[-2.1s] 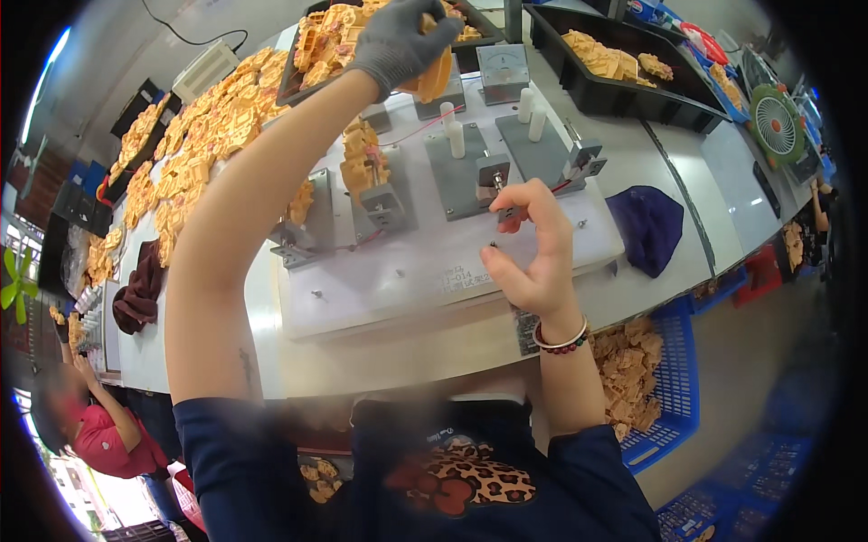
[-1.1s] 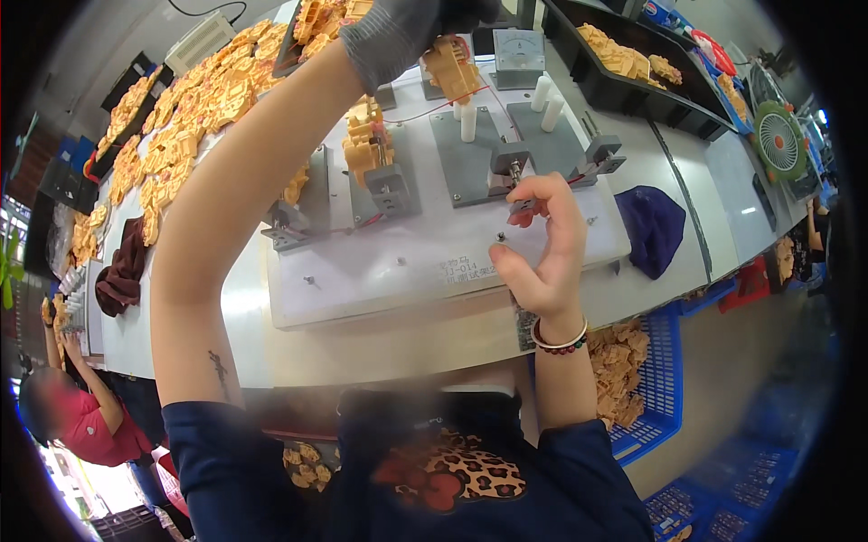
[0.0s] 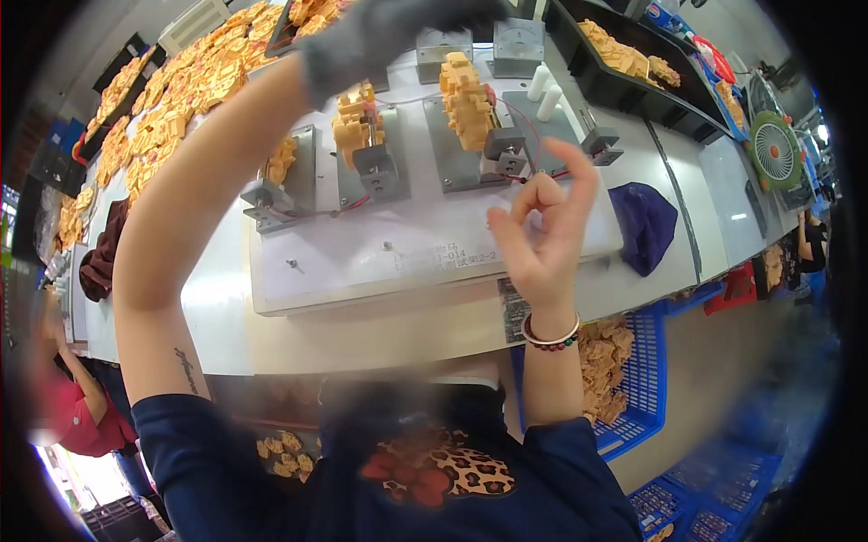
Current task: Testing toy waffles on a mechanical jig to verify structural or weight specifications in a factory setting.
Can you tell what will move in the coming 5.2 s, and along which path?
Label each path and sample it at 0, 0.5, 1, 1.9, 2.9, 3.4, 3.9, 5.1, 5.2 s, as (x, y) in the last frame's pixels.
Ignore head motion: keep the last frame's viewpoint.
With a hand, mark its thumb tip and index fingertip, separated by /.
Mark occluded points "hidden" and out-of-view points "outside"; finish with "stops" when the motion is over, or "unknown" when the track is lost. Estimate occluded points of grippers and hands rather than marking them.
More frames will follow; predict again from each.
orange plastic gearbox with red wire: hidden (168, 133) (176, 162) (481, 17) (555, 97) stops
left hand: outside/(472, 16) (179, 143)/(154, 145) (150, 155)/(169, 158) outside (543, 202)/(559, 148) (298, 266)/(290, 262) (379, 267)/(363, 274) (307, 272)/(304, 261) (305, 273)/(300, 260)
right hand: (494, 223)/(529, 155) (501, 213)/(563, 144) (542, 214)/(599, 158) (587, 212)/(608, 171) (593, 202)/(614, 175) (585, 211)/(593, 215) (492, 225)/(501, 218) (506, 227)/(512, 215) (505, 230)/(511, 218)

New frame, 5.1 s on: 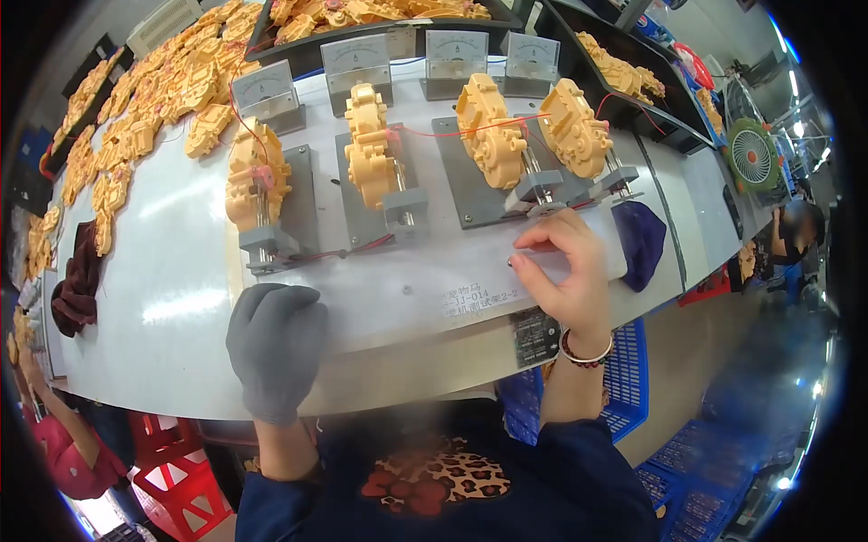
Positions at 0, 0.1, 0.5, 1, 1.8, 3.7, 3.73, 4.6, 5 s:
left hand: (310, 313)/(306, 302) (307, 314)/(302, 301) (295, 335)/(297, 305) (296, 336)/(297, 306) (293, 336)/(299, 307) (294, 311)/(301, 296) (293, 310)/(298, 295) (376, 306)/(353, 302) (302, 294)/(290, 287)
right hand: (521, 258)/(527, 246) (519, 261)/(526, 249) (520, 266)/(525, 251) (521, 264)/(527, 249) (523, 263)/(529, 248) (525, 263)/(531, 246) (524, 263)/(531, 247) (582, 237)/(594, 232) (542, 251)/(562, 250)

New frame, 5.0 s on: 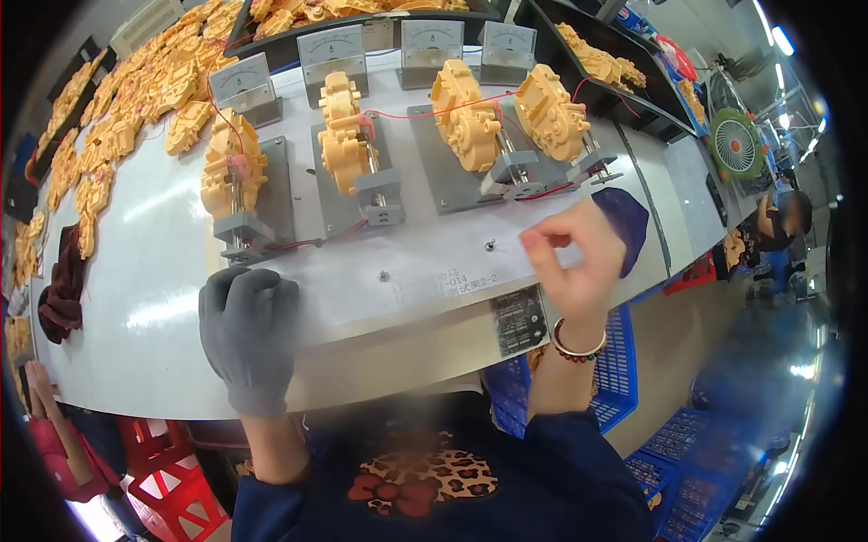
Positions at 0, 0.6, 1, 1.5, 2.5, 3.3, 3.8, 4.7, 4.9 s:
right hand: (521, 236)/(541, 234) (502, 245)/(504, 234) stops

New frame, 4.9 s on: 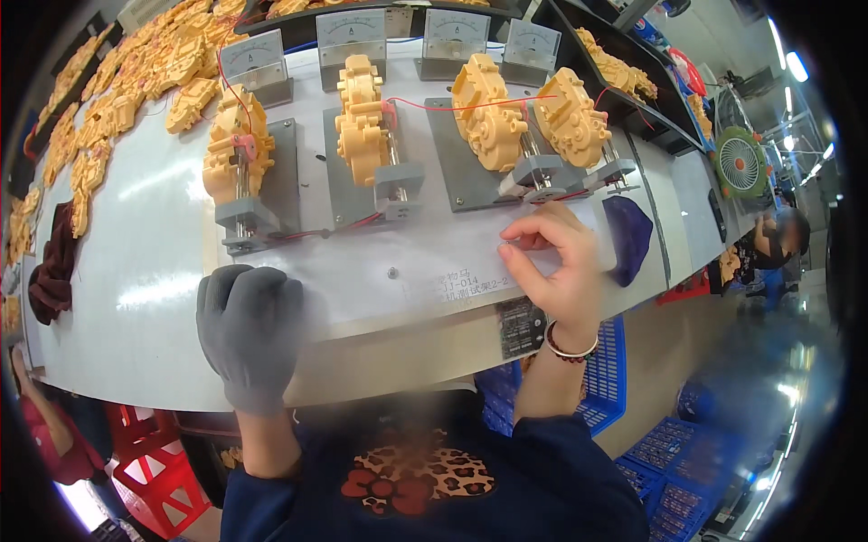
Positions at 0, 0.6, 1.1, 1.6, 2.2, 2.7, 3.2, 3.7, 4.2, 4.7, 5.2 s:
left hand: (282, 290)/(275, 285) (281, 289)/(274, 285) (282, 290)/(272, 290) (359, 287)/(347, 283) (349, 300)/(342, 293) (283, 292)/(271, 307) (278, 304)/(272, 301) (257, 296)/(256, 278) (261, 294)/(256, 276) (284, 301)/(272, 292) (282, 300)/(273, 290)
right hand: (508, 250)/(512, 237) (508, 251)/(514, 237) (509, 250)/(514, 238) (544, 239)/(550, 234) (593, 237)/(599, 233) (443, 281)/(443, 269) (423, 282)/(430, 268) unknown

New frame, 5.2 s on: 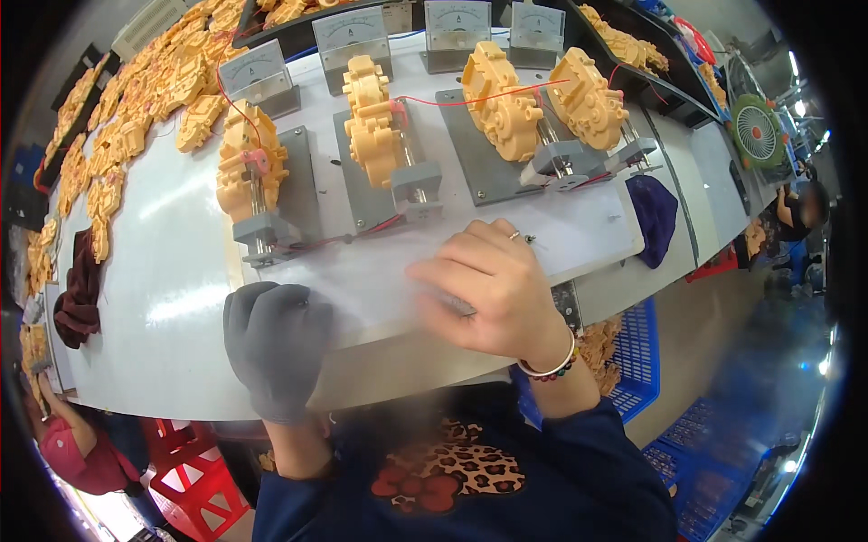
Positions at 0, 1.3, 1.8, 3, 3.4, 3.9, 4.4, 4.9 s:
orange plastic gearbox with red wire: (373, 121) (373, 121) (373, 121) (363, 67) outside hidden hidden hidden
left hand: (310, 307)/(299, 298) (312, 309)/(299, 300) (312, 309)/(298, 300) (398, 29)/(370, 11) outside (322, 314)/(314, 305) (321, 307)/(309, 298) (321, 308)/(309, 298)
right hand: (429, 296)/(424, 279) (421, 278)/(429, 269) (423, 274)/(427, 267) (442, 305)/(415, 228) (450, 289)/(455, 196) (523, 244)/(531, 236) (536, 250)/(540, 237) (535, 240)/(538, 233)

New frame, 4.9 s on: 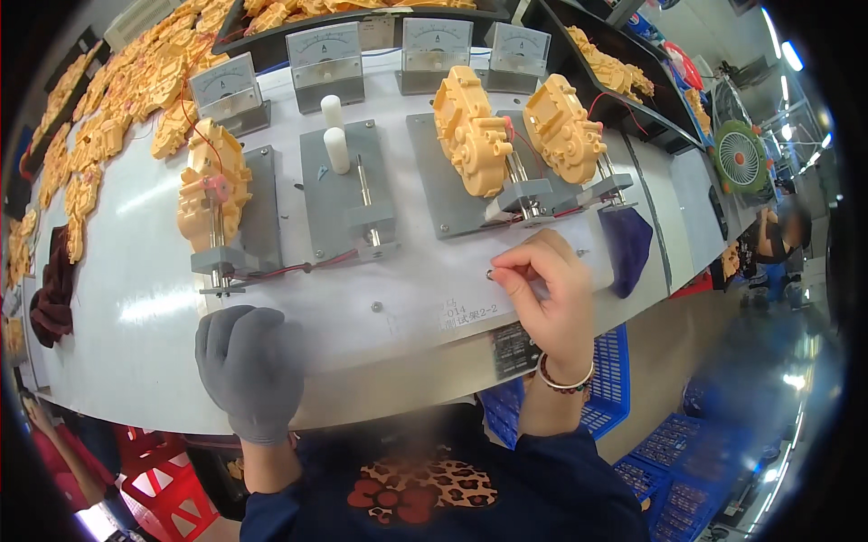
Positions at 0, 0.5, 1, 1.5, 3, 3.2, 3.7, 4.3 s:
left hand: (282, 331)/(271, 322) (282, 332)/(270, 323) (283, 330)/(271, 322) (416, 251)/(441, 173) (262, 331)/(251, 321) (260, 333)/(249, 323) stops
right hand: (500, 272)/(503, 265) (500, 271)/(499, 262) (500, 271)/(499, 267) (487, 281)/(523, 202) (569, 248)/(580, 254) (574, 251)/(581, 258) (584, 253)/(587, 246) (585, 249)/(589, 246)

